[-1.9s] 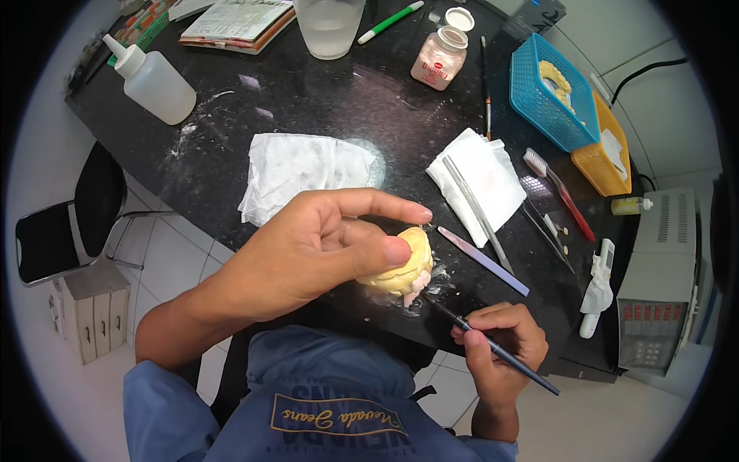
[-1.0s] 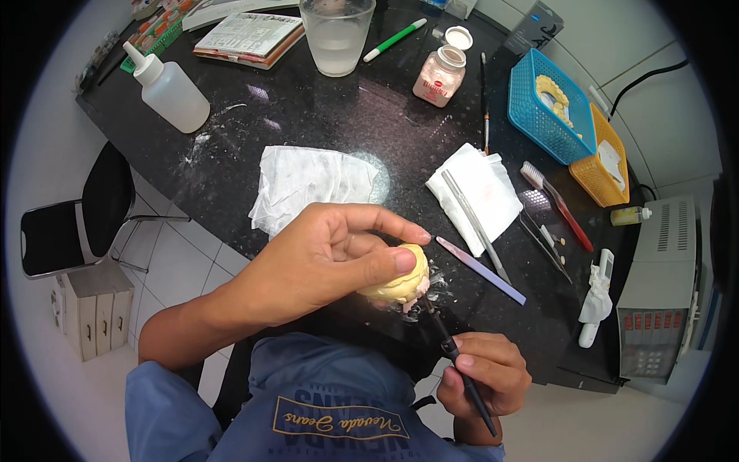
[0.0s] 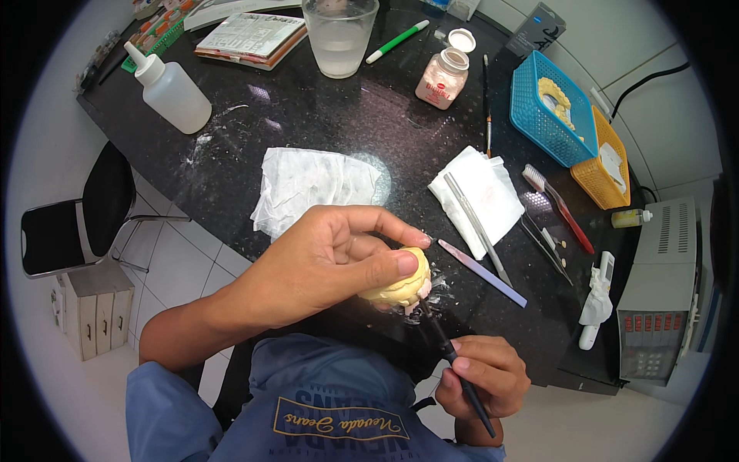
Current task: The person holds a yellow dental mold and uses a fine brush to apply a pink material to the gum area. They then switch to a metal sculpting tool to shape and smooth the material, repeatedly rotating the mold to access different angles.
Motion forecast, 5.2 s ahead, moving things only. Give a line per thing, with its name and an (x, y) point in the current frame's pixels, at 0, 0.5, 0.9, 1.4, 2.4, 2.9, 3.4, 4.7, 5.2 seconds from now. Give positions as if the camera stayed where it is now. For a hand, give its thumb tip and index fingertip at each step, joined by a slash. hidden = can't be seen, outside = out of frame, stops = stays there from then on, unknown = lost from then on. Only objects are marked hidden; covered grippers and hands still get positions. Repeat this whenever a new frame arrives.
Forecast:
dark-handled fine brush: (460, 368) (459, 369) (458, 369) (458, 367) (459, 368) (460, 368) (457, 368) (497, 360) (498, 349)
right hand: (432, 367)/(456, 358) (432, 366)/(456, 358) (432, 367)/(454, 360) (433, 365)/(455, 356) (432, 364)/(456, 355) (433, 365)/(457, 355) (431, 365)/(453, 356) (472, 368)/(493, 346) (470, 334)/(476, 327)

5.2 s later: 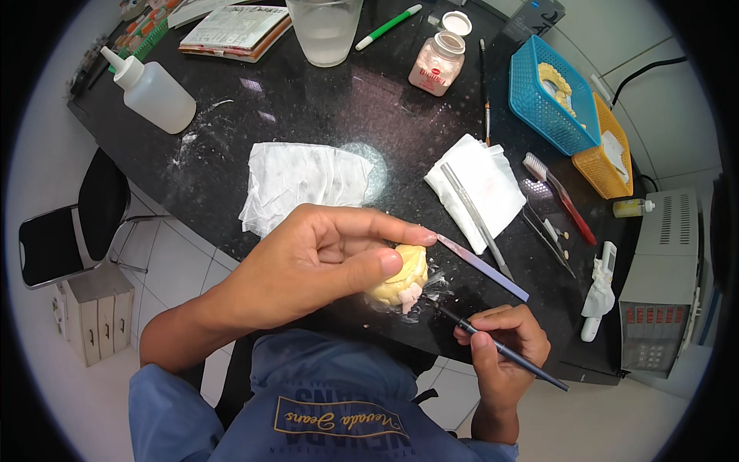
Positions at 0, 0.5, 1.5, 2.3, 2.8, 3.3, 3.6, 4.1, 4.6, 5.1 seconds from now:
dark-handled fine brush: (500, 346) (491, 350) (461, 370) stops
left hand: (401, 257)/(424, 239) (406, 268)/(424, 240) (407, 281)/(424, 248) (407, 275)/(424, 247) (405, 276)/(424, 245) (405, 277)/(423, 246) (404, 276)/(422, 245) (401, 279)/(422, 245) (402, 272)/(421, 248) (404, 265)/(423, 251)
right hand: (471, 331)/(476, 323) (461, 344)/(470, 329) (433, 372)/(464, 363) (432, 371)/(460, 364) (433, 370)/(458, 361) (435, 367)/(461, 358) (436, 368)/(463, 360) (435, 367)/(464, 359) (436, 372)/(466, 363) (432, 375)/(462, 365)

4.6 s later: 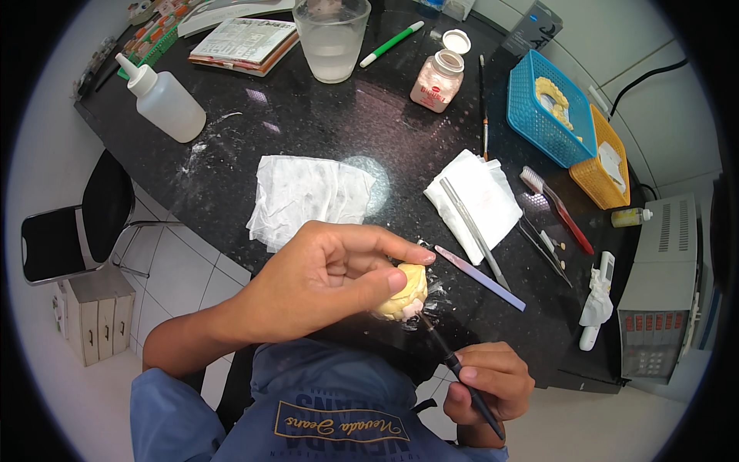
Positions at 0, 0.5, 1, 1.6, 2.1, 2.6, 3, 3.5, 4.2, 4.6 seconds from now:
yellow dental mold: (402, 291) (400, 292) (400, 292) (404, 292) (397, 290) (398, 291) (397, 292) (398, 304) (398, 310) (390, 324)
dark-handled fine brush: (462, 375) (457, 377) (461, 375) (460, 373) (461, 374) (460, 374) (462, 372) (488, 358) (481, 363) (487, 363)
left hand: (402, 281)/(420, 259) (404, 275)/(422, 262) (404, 277)/(423, 261) (407, 283)/(427, 262) (401, 295)/(422, 259) (401, 295)/(423, 259) (405, 299)/(427, 262) (401, 290)/(425, 277) (400, 297)/(422, 288) (405, 303)/(423, 305)
right hand: (434, 379)/(463, 369) (430, 381)/(459, 371) (437, 380)/(465, 371) (433, 374)/(462, 364) (438, 375)/(465, 367) (437, 372)/(462, 365) (439, 372)/(465, 362) (476, 379)/(488, 360) (479, 373)/(486, 354) (487, 371)/(491, 351)

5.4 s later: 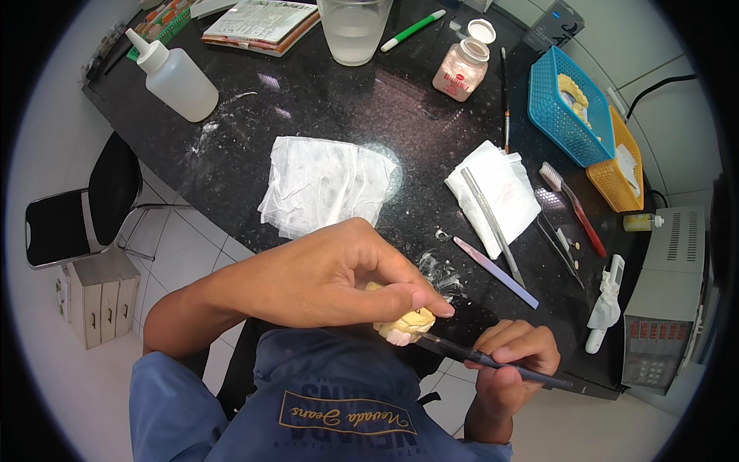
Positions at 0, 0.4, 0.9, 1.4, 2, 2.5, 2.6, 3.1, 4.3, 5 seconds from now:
yellow dental mold: (402, 320) (401, 320) (417, 295) (415, 297) (412, 290) (410, 287) (411, 286) (410, 285) (417, 234) (410, 230)
dark-handled fine brush: (500, 365) (496, 366) (490, 367) (490, 368) (476, 373) (469, 373) (470, 374) (465, 375) (578, 260) (542, 262)
silver metal sculpting tool: (494, 229) (494, 229) (494, 229) (494, 229) (494, 229) (494, 229) (494, 229) (494, 229) (543, 224) (543, 226)
folded white tissue: (493, 196) (493, 196) (493, 196) (493, 196) (493, 196) (493, 196) (493, 196) (493, 196) (493, 196) (479, 182)
left hand: (418, 302)/(432, 308) (421, 301)/(437, 307) (425, 292)/(444, 269) (424, 283)/(449, 266) (424, 273)/(440, 262) (423, 268)/(441, 260) (424, 266)/(441, 258) (423, 264)/(440, 258) (398, 234)/(418, 179) (396, 234)/(411, 191)
right hand: (499, 368)/(499, 350) (491, 368)/(493, 350) (476, 379)/(500, 360) (475, 377)/(498, 359) (451, 376)/(482, 370) (445, 376)/(473, 372) (445, 378)/(471, 373) (443, 376)/(468, 372) (541, 254)/(554, 234) (501, 203)/(496, 193)

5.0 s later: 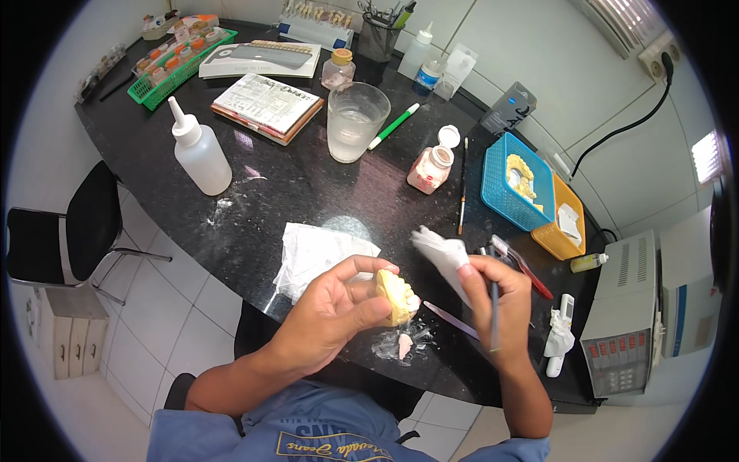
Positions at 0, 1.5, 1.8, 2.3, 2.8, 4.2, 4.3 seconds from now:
yellow dental mold: (397, 298) (400, 301) (394, 306) (390, 302) (397, 300) (377, 298) (376, 300)
dark-handled fine brush: (494, 312) (487, 323) (478, 342) (471, 342) (483, 313) (440, 272) (440, 272)
folded white tissue: (445, 259) (415, 275) (416, 271) (413, 270) (413, 270) (422, 249) (422, 249)
left hand: (390, 301)/(395, 268) (393, 297)/(396, 266) (393, 297)/(395, 268) (390, 295)/(393, 269) (391, 302)/(388, 264) (368, 304)/(370, 262) (367, 304)/(369, 262)
right hand: (461, 273)/(458, 265) (437, 308)/(456, 270) (426, 323)/(425, 299) (414, 321)/(410, 305) (447, 293)/(453, 276) (500, 270)/(505, 260) (506, 273)/(510, 267)

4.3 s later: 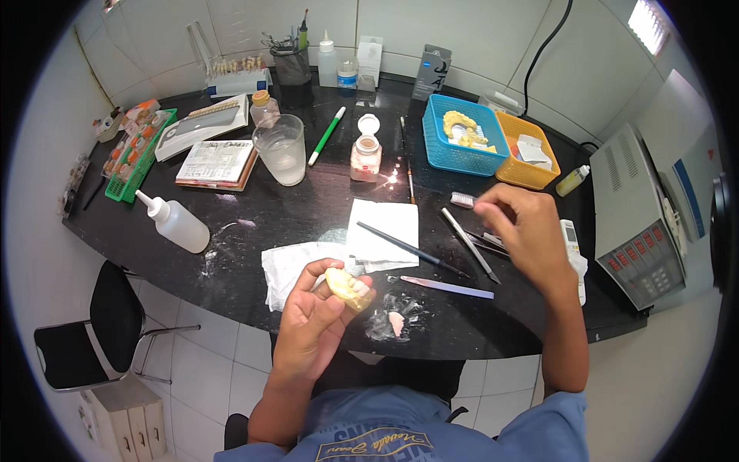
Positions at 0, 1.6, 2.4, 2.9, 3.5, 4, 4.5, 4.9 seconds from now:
yellow dental mold: (350, 290) (381, 312) (383, 313) (383, 314) (381, 313) (381, 311) (379, 312) (382, 293)
silver metal sculpting tool: (471, 246) (435, 352) (432, 357) (431, 357) (430, 357) (431, 357) (439, 364) (452, 326)
left hand: (338, 295)/(337, 261) (371, 290)/(400, 284) (372, 293)/(399, 287) (374, 293)/(399, 288) (374, 294)/(398, 287) (373, 292)/(399, 285) (368, 289)/(397, 282) (358, 288)/(376, 259)
right hand: (471, 224)/(475, 216) (405, 340)/(421, 325) (402, 345)/(416, 335) (401, 345)/(413, 336) (402, 345)/(413, 336) (402, 345)/(415, 335) (411, 349)/(422, 341) (401, 338)/(423, 307)

